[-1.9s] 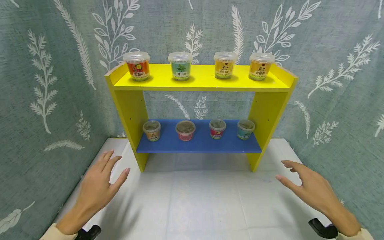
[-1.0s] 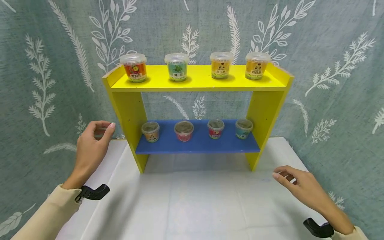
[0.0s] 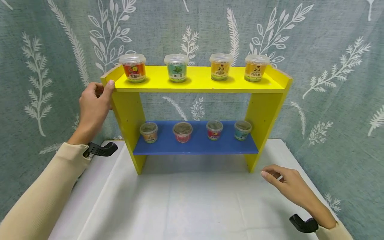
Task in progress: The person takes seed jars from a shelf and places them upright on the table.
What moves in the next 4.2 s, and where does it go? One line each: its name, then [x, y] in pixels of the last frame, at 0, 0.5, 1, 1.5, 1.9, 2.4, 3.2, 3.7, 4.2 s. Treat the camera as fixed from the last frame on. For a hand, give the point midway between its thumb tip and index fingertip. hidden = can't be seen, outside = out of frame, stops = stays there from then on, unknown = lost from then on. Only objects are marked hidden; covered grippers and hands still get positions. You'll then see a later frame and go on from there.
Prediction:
right hand: [256, 172] [259, 152] [267, 124] [263, 96] [262, 76] [261, 60] [250, 61] [252, 58] [256, 58]

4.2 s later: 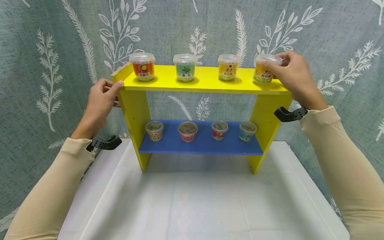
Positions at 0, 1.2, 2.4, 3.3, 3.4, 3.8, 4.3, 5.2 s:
yellow-label seed jar: [266, 69] [277, 83] [273, 127] [263, 163] [262, 167] [259, 176] [253, 181] [253, 185]
right hand: [265, 59] [274, 77] [271, 123] [259, 160] [257, 164] [254, 173] [250, 178] [249, 181]

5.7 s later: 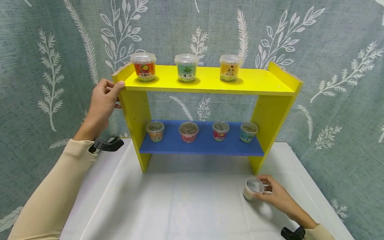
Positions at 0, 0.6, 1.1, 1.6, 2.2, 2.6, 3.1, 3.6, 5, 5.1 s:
right hand: [249, 184] [247, 186] [254, 166] [257, 147] [262, 122] [262, 106] [257, 86] [247, 70] [227, 60] [227, 59]

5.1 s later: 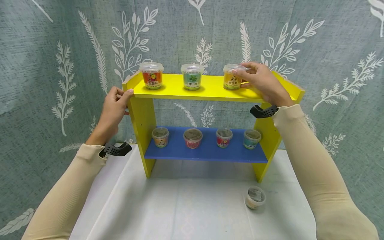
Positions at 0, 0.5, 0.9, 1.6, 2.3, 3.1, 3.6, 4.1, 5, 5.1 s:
yellow-label seed jar: [233, 77] [237, 77] [241, 78] [248, 85] [250, 99] [250, 125] [247, 142] [241, 155] [236, 171] [235, 173]
right hand: [230, 68] [232, 68] [238, 70] [246, 78] [249, 93] [249, 118] [245, 136] [239, 149] [233, 168] [232, 170]

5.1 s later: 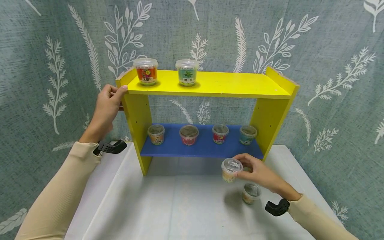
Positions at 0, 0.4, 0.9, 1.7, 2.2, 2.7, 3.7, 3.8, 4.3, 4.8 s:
yellow-label seed jar: [231, 169] [229, 177] [228, 183] [224, 189] stops
right hand: [229, 166] [226, 173] [224, 179] [220, 186] [221, 185] [224, 175] [222, 151] [221, 148] [212, 133] [205, 116]

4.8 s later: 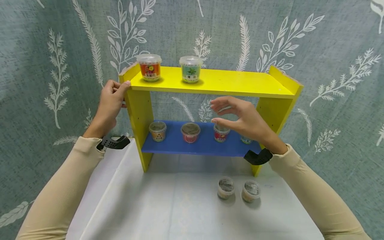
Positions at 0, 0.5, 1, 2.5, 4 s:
green-label seed jar: [191, 69] [191, 69] [191, 69] [191, 70] [204, 77]
right hand: [208, 114] [197, 94] [194, 73] [187, 61] [202, 71]

